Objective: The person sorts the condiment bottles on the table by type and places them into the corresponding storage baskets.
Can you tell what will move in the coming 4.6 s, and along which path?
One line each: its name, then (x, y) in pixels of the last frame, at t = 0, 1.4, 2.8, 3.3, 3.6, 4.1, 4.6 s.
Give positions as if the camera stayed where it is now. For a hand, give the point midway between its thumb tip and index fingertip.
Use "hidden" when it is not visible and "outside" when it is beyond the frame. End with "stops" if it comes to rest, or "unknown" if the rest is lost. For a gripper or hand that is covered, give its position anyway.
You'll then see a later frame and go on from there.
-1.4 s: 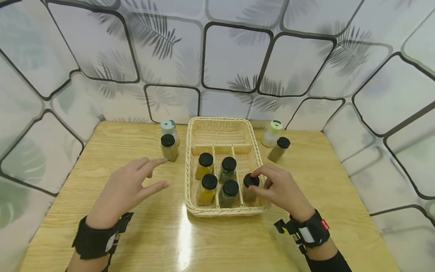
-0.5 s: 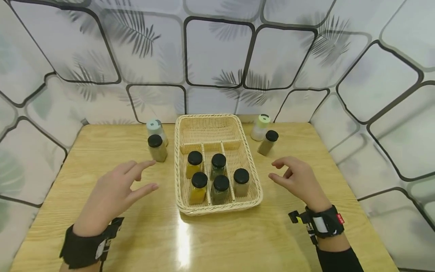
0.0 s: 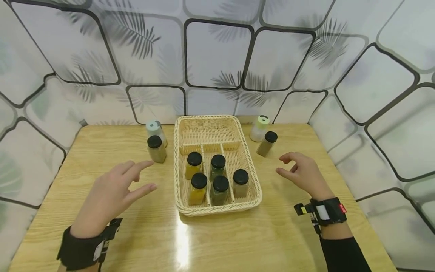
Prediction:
black-lidded jar of brown spice: (267, 144) (267, 145) (263, 151) (263, 147) (255, 149) (245, 154) (241, 159)
right hand: (277, 165) (268, 141) (259, 146) (258, 141) (252, 142) (243, 148) (237, 152)

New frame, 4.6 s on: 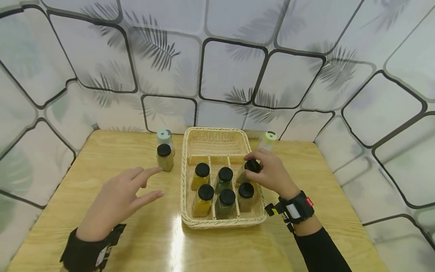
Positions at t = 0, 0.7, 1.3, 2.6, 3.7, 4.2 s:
left hand: (162, 182) (162, 181) (160, 180) (161, 179) (174, 149) (176, 148)
right hand: (244, 165) (242, 166) (239, 168) (237, 169) (269, 177) (275, 183)

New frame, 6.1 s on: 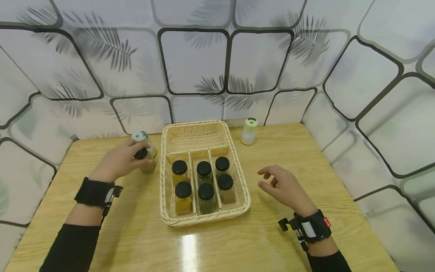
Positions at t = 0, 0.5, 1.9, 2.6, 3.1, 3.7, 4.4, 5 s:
black-lidded jar of brown spice: (145, 160) (146, 160) (146, 161) (148, 153) (158, 147) (191, 145) (207, 144) (213, 145)
left hand: (152, 154) (151, 154) (150, 154) (151, 145) (163, 137) (199, 137) (216, 135) (224, 136)
right hand: (258, 179) (256, 179) (260, 181) (263, 183) (266, 185) (261, 185) stops

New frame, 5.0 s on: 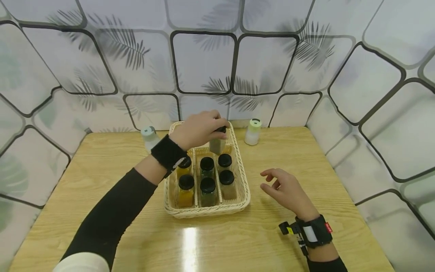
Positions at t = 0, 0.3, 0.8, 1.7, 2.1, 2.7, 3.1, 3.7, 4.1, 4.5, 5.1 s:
black-lidded jar of brown spice: (217, 141) (219, 141) (222, 142) (225, 144) (225, 146) (227, 150) stops
left hand: (228, 133) (230, 133) (233, 136) (231, 142) (231, 147) (230, 151) (228, 151) (199, 152) (183, 156) (176, 161) (170, 168)
right hand: (260, 181) (260, 181) (261, 182) (261, 182) (262, 183) (266, 183) (264, 178) (256, 155) (256, 145) (253, 135) (249, 126)

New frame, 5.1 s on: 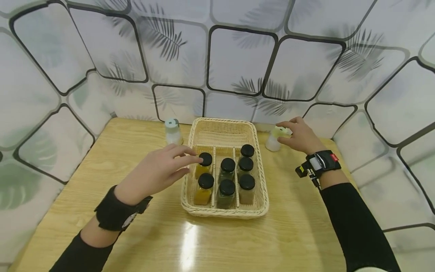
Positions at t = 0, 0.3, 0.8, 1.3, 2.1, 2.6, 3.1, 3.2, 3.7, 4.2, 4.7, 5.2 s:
left hand: (196, 166) (195, 166) (191, 164) (192, 166) (186, 168) (188, 168) (186, 168) (185, 168) (185, 169) (182, 170) stops

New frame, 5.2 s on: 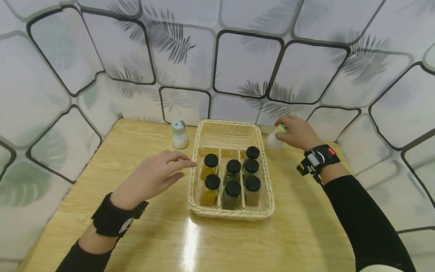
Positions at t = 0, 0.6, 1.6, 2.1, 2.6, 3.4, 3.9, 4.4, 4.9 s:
white shaker with light green cap: (277, 136) (269, 131) (258, 129) (253, 130) (248, 131) (246, 136) stops
left hand: (190, 170) (192, 170) (189, 168) (187, 169) (183, 168) (178, 161) (180, 153) (183, 140) (183, 132)
right hand: (276, 130) (268, 125) (255, 123) (249, 124) (246, 125) (242, 132) (245, 131) (266, 147) (275, 162)

